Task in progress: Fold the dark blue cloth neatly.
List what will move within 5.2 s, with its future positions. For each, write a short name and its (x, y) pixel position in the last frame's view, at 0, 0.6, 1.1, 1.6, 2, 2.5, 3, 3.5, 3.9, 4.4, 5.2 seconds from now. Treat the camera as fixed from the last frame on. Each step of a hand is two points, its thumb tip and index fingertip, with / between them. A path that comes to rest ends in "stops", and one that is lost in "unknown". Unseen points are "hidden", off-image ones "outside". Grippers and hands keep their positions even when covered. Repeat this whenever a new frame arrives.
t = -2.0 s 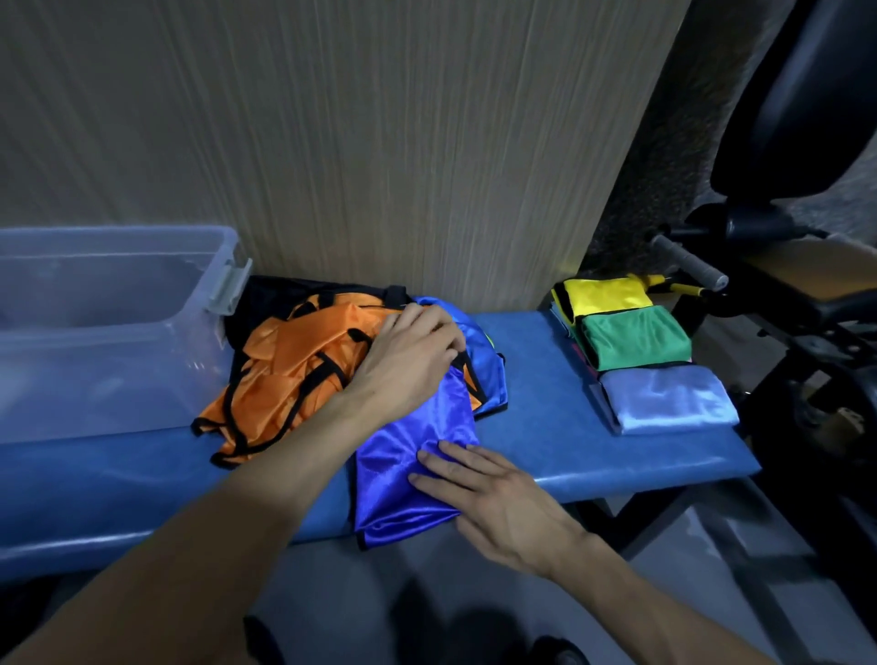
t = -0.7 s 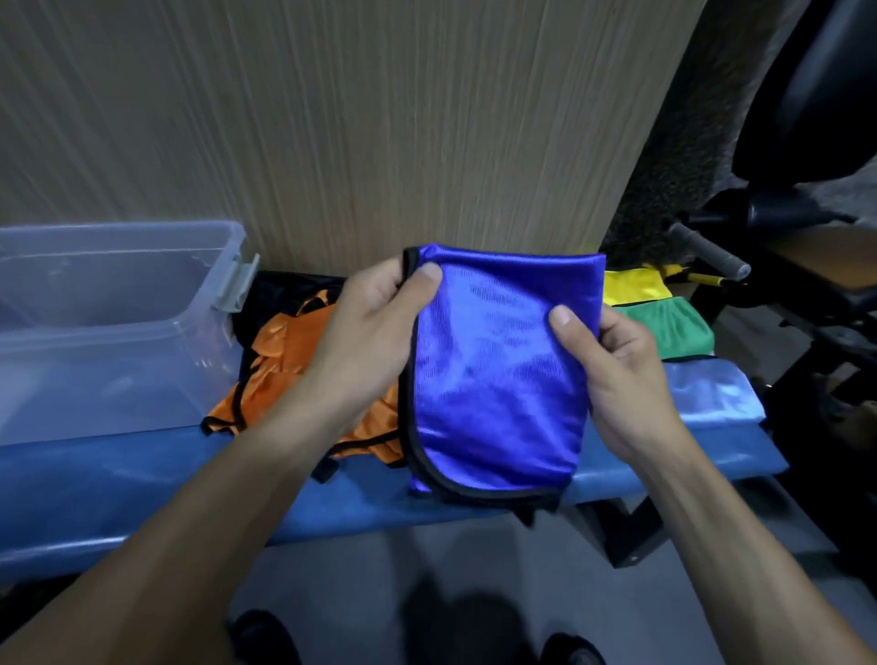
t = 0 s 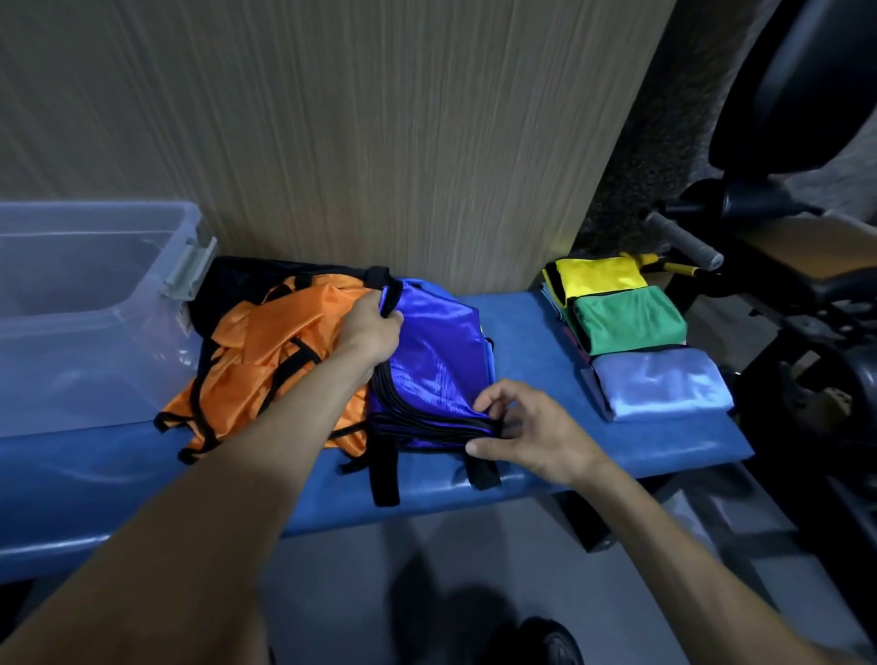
left hand: (395, 309)/(401, 303) (394, 310)/(380, 297) (431, 426)/(428, 413) (461, 437)/(480, 404) (451, 444)/(480, 411) (454, 443)/(479, 413) (455, 443)/(477, 412) (449, 432)/(466, 419) (456, 449)/(461, 452) (390, 404)/(393, 399) (400, 544)/(393, 485)
right hand: (465, 452)/(476, 417) (493, 423)/(505, 408) (482, 432)/(479, 420) (495, 482)/(493, 450) (499, 470)/(493, 466) (481, 478)/(490, 446) (477, 487)/(490, 440) (506, 484)/(497, 467) (492, 427)/(500, 430) (486, 425)/(466, 412) (433, 479)/(408, 409)

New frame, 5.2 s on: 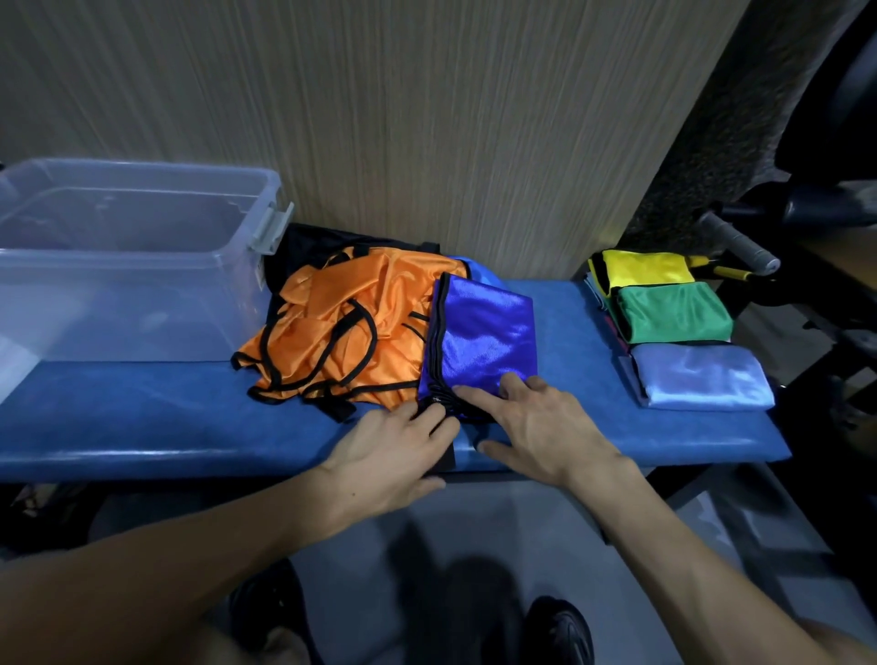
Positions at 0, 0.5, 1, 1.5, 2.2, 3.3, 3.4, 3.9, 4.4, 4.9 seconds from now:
dark blue satin cloth: (481, 347) (482, 349) (473, 357) (469, 352) (489, 370) (482, 375) (483, 376) (490, 378) (550, 400) (655, 363)
left hand: (436, 492)/(435, 438) (448, 410)/(441, 402) (442, 400)/(434, 387) (418, 419)/(434, 390) (443, 396)/(434, 397) (462, 353)/(442, 338) (468, 355)/(462, 343) (448, 346)/(463, 343) (517, 386)/(498, 397) (590, 352)/(558, 379)
right hand: (471, 436)/(454, 371) (465, 447)/(445, 384) (506, 467)/(477, 418) (508, 431)/(496, 402) (532, 412)/(521, 390) (536, 371)/(529, 374) (534, 368)/(531, 375) (523, 347)/(534, 368) (553, 349)/(564, 366) (647, 312)/(660, 331)

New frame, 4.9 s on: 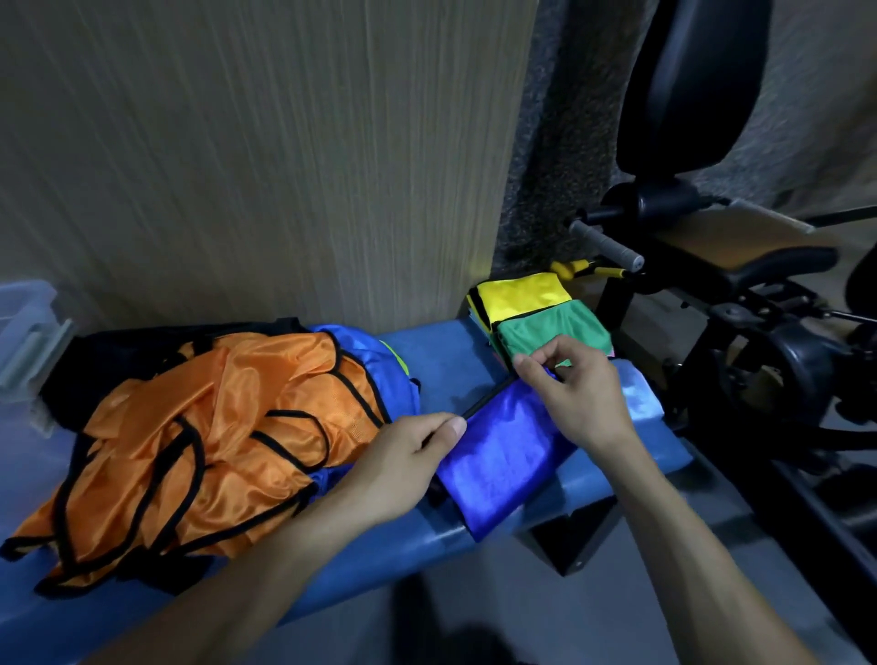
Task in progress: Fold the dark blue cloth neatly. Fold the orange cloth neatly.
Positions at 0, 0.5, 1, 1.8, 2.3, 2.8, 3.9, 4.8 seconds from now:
dark blue satin cloth: (504, 452) (615, 385) (600, 391) (605, 399) (581, 401) (560, 410) stops
orange satin cloth with black trim: (206, 450) (206, 450) (206, 450) (206, 450) (206, 450) (206, 450) (258, 390) (338, 464)
left hand: (463, 419)/(437, 456) (566, 348)/(557, 370) (561, 359)/(560, 352) (571, 388)/(559, 363) (542, 399)/(544, 352) (221, 379)/(206, 359) (162, 540)/(158, 380) (257, 488)/(199, 527)
right hand: (516, 356)/(533, 373) (625, 330)/(629, 335) (592, 346)/(602, 348) (597, 351)/(600, 342) (590, 372)/(589, 351) (371, 411)/(365, 394) (169, 187)/(118, 175) (339, 451)/(318, 409)

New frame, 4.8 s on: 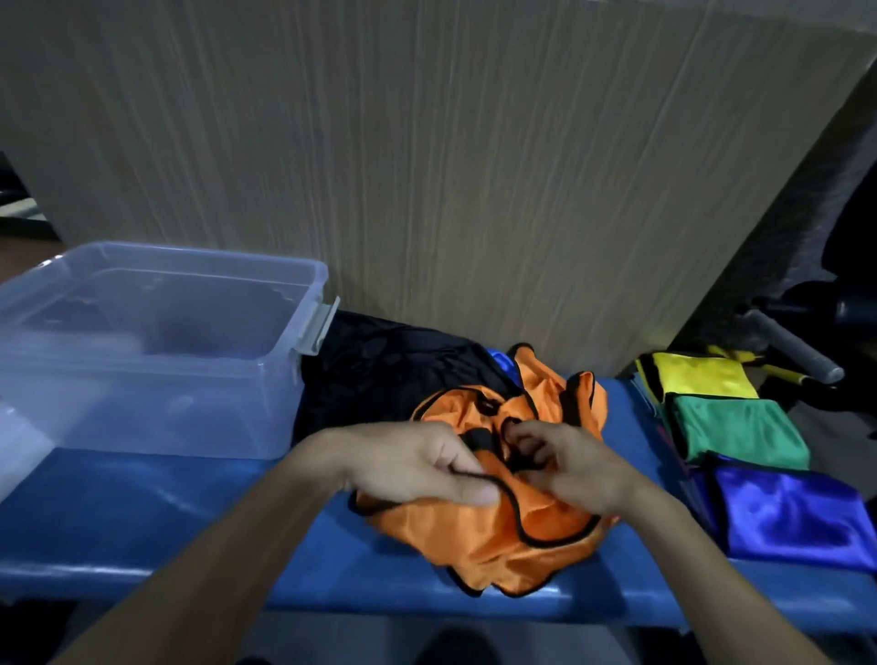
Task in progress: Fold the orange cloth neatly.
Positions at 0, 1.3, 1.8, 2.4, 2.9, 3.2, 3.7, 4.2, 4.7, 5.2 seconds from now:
orange satin cloth with black trim: (500, 487) (544, 489) (556, 516) (537, 451) (520, 481) (522, 477) (517, 473) (542, 518) (533, 518) (496, 495)
left hand: (494, 491)/(442, 507) (462, 545)/(455, 522) (541, 439)/(537, 465) (416, 299)/(432, 333) (399, 361)/(373, 381) (378, 372)/(367, 401) (409, 349)/(405, 342) (501, 416)/(519, 410) (491, 422)/(512, 439) (391, 340)/(391, 359)
right hand: (517, 476)/(501, 430) (644, 443)/(627, 450) (536, 480)/(549, 478) (590, 530)/(579, 522) (574, 465)/(577, 465) (592, 420)/(580, 438) (548, 434)/(540, 437) (522, 435)/(519, 435) (512, 427)/(515, 433) (491, 488)/(544, 492)

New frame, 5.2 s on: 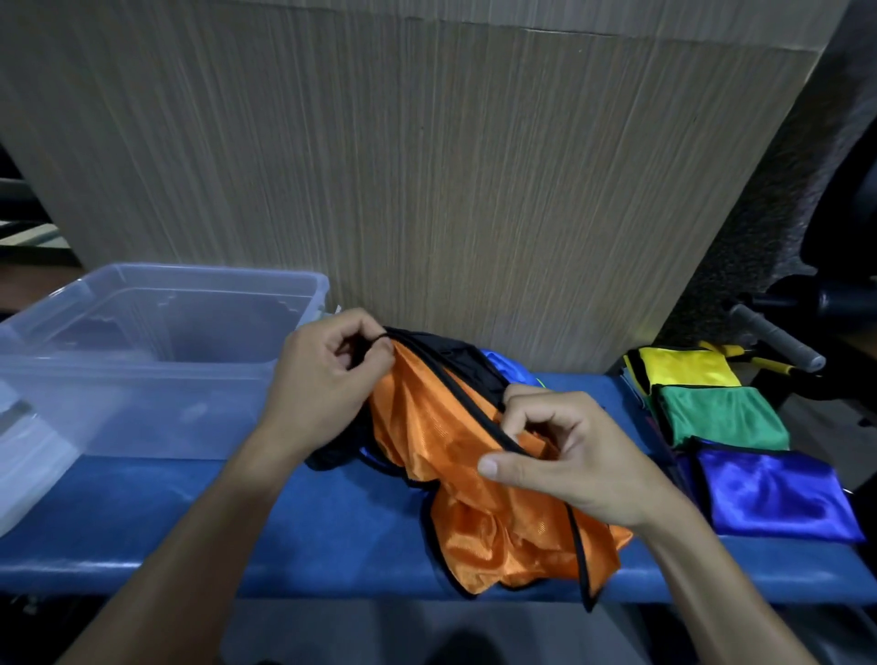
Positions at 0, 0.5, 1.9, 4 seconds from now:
orange satin cloth with black trim: (486, 473) (490, 484) (463, 459) (299, 178)
left hand: (388, 338)/(388, 355) (426, 387)/(424, 400) (346, 315)/(346, 329) unknown
right hand: (480, 463)/(526, 465) (506, 420)/(554, 439) (572, 451)/(546, 439) unknown

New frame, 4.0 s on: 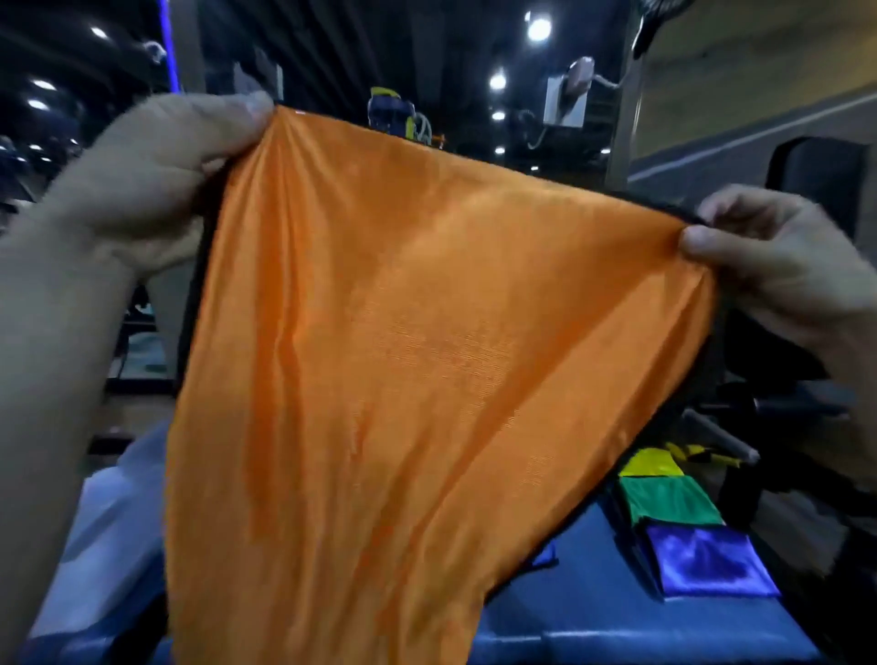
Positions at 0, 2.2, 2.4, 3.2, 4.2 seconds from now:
orange satin cloth with black trim: (397, 377) hidden hidden (437, 537) (442, 525)

